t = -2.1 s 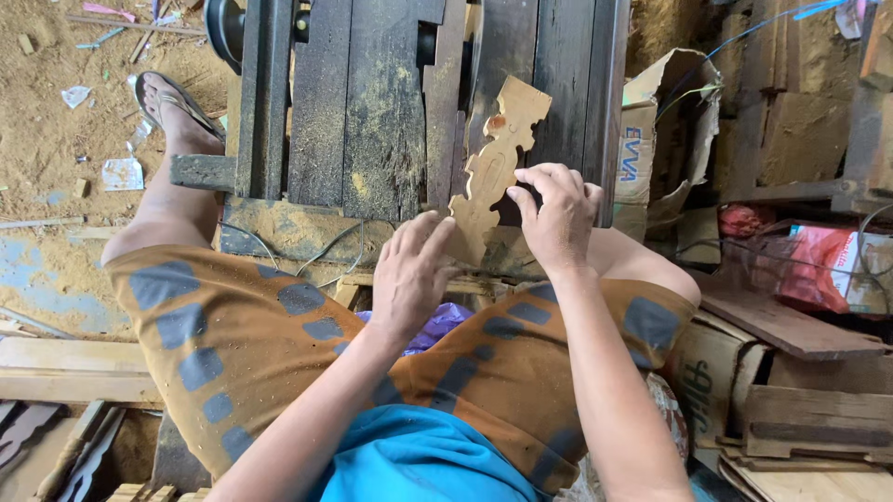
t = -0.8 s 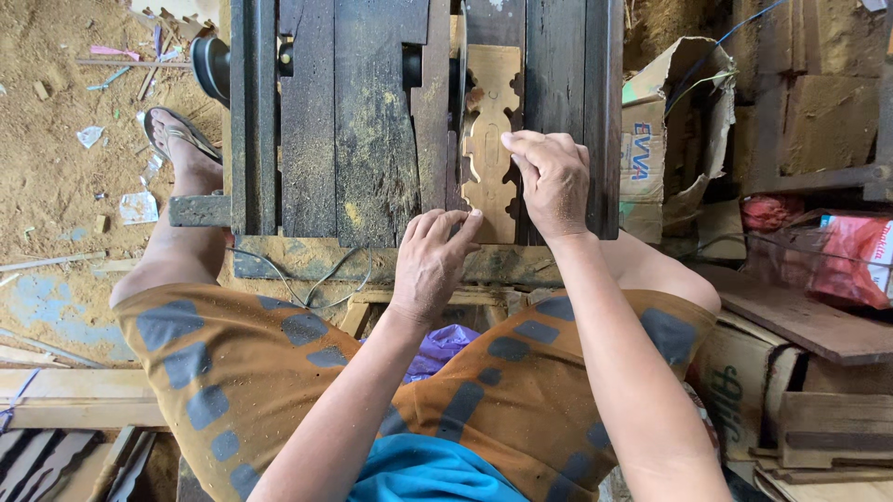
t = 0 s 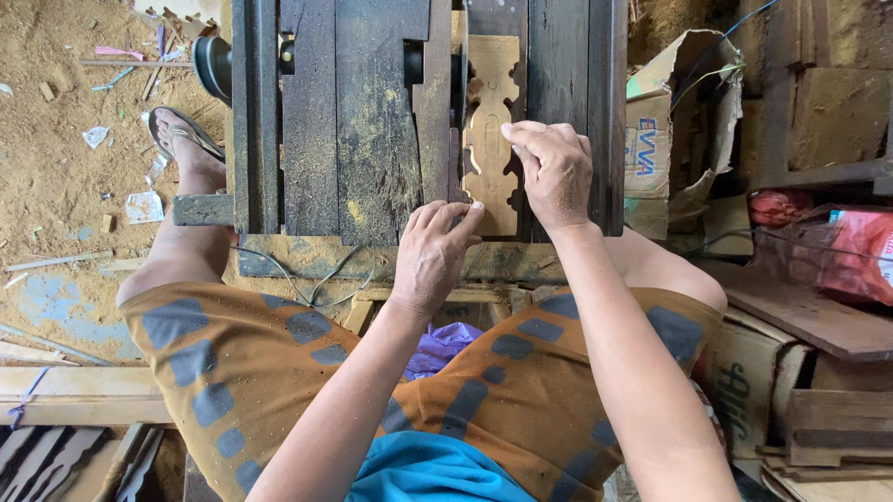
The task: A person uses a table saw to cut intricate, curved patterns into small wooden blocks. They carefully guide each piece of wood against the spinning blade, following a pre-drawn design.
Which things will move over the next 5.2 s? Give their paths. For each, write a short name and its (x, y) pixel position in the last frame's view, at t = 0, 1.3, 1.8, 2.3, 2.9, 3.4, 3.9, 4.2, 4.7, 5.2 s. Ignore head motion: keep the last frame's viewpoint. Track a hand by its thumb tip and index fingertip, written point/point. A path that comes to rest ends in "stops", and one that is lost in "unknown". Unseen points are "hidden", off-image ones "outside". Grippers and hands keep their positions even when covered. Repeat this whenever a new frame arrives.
carved wooden block: (490, 137) (489, 124) (490, 121) (490, 117) (489, 111) (510, 153) (525, 240) (513, 290) (506, 296) (488, 302)
left hand: (482, 238)/(482, 209) (482, 225)/(483, 199) (482, 221)/(484, 195) (480, 216)/(484, 191) (482, 211)/(485, 185) (488, 259)/(456, 184) (433, 308)/(425, 260) (403, 325)/(384, 248) (395, 344)/(375, 268) (368, 331)/(354, 282)
right hand: (515, 145)/(504, 136) (512, 130)/(502, 123) (514, 128)/(504, 119) (515, 124)/(504, 115) (515, 118)/(504, 110) (538, 161)/(531, 147) (573, 278)/(614, 215) (623, 265)/(640, 227) (613, 291)/(613, 280) (587, 311)/(602, 273)

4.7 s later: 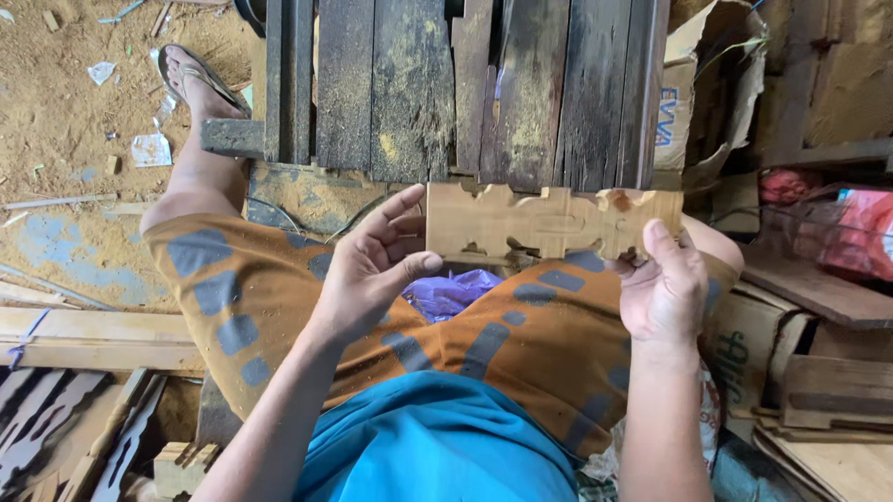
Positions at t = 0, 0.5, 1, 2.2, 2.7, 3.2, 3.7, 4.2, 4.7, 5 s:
carved wooden block: (553, 223) (534, 228) (484, 214) (479, 160) (477, 157) (478, 154) (478, 152) stops
left hand: (444, 261)/(425, 186) (413, 252)/(402, 201) (410, 159)/(401, 124) (484, 107)/(468, 70) (481, 105)/(469, 69) (479, 100)/(469, 64) (480, 97)/(470, 60) (481, 94)/(468, 56) stops
right hand: (656, 225)/(655, 217) (632, 241)/(646, 207) (537, 286)/(537, 256) (476, 229)/(473, 218) (474, 225)/(471, 213) (473, 223)/(471, 212) (474, 221)/(472, 209) (474, 216)/(472, 205) stops

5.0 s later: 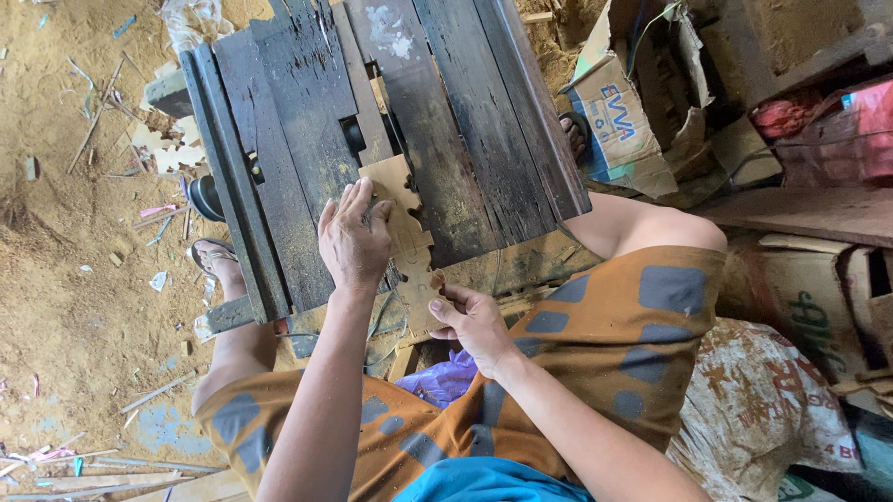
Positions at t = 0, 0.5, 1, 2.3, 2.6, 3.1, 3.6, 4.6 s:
carved wooden block: (407, 245) (409, 240) (405, 233) (400, 213) (400, 211) (399, 206) (398, 204) (390, 233)
left hand: (389, 202)/(368, 179) (387, 197)/(368, 175) (384, 191)/(364, 169) (380, 178)/(357, 149) (381, 177)/(358, 146) (381, 173)/(358, 144) (379, 170)/(357, 141) (367, 204)/(316, 169)
right hand: (428, 302)/(428, 290) (425, 296)/(426, 285) (425, 289)/(424, 276) (422, 288)/(423, 283) (422, 285)/(421, 281) (421, 281)/(420, 277) (419, 277)/(421, 274) (418, 307)/(423, 288)

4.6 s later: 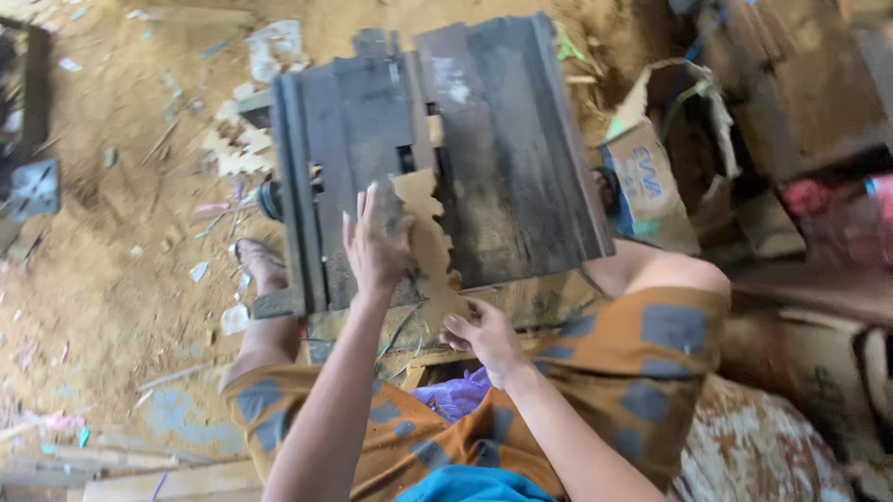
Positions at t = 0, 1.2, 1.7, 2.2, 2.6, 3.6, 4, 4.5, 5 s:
carved wooden block: (430, 248) (465, 353) (470, 347) (473, 355) (498, 320) (499, 285) stops
left hand: (415, 219)/(377, 184) (409, 394)/(379, 333) (399, 405)/(361, 352) (401, 409)/(372, 356) (465, 400)/(458, 374) (496, 378)/(495, 347) (500, 376)/(497, 348) (520, 385)/(513, 368) (508, 386)/(500, 357)
right hand: (445, 319)/(450, 303) (545, 333)/(555, 321) (579, 320)/(578, 291) (576, 335)/(582, 306) (515, 255)/(530, 235) (485, 221)/(494, 202) (451, 239)/(486, 207) (463, 239)/(481, 213) (459, 232)/(479, 214)

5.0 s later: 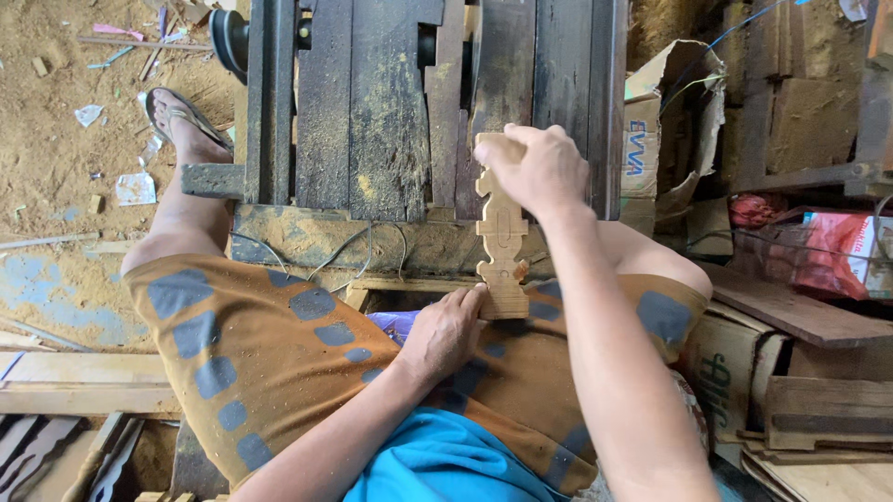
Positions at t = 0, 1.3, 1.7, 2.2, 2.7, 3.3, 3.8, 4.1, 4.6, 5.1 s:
carved wooden block: (501, 226) (451, 273) (439, 308) (432, 318) (448, 331) (454, 338) (468, 345) (469, 351) (468, 352) (489, 265)
left hand: (481, 326)/(481, 296) (334, 294)/(350, 251) (300, 312)/(327, 274) (286, 318)/(297, 274) (317, 340)/(308, 294) (319, 355)/(303, 300) (335, 395)/(323, 311) (339, 397)/(322, 315) (342, 401)/(324, 315) (407, 316)/(393, 282)
right hand: (483, 149)/(505, 135) (527, 295)/(582, 194) (530, 338)/(555, 269) (535, 346)/(572, 282) (538, 345)/(574, 291) (543, 358)/(571, 290) (566, 383)/(595, 295) (566, 390)/(603, 306) (571, 399)/(604, 303) (570, 216)/(597, 178)

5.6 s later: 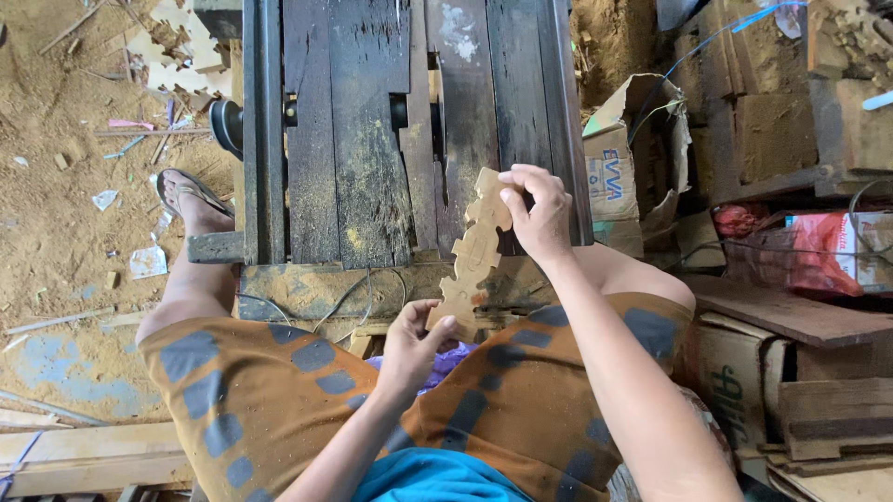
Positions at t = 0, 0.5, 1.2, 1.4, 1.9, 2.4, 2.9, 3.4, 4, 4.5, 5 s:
carved wooden block: (476, 252) (480, 241) (473, 224) (474, 223) (474, 223) (473, 221) (474, 221) (471, 213) (471, 199) (470, 190) (470, 186)
left hand: (452, 320)/(442, 304) (467, 333)/(463, 298) (465, 318)/(464, 286) (463, 317)/(466, 288) (462, 315)/(465, 287) (462, 317)/(464, 285) (462, 316)/(463, 287) (454, 308)/(460, 278) (463, 292)/(459, 262) (455, 283)/(458, 254) (455, 278)/(457, 250)
right hand: (504, 189)/(501, 179) (485, 171)/(485, 162) (475, 153)/(471, 144) (474, 152)/(472, 144) (474, 153)/(471, 145) (474, 150)/(471, 142) (473, 150)/(471, 142) (472, 144)/(470, 135) (471, 128)/(469, 120) (471, 120)/(469, 112) (471, 115)/(468, 108)

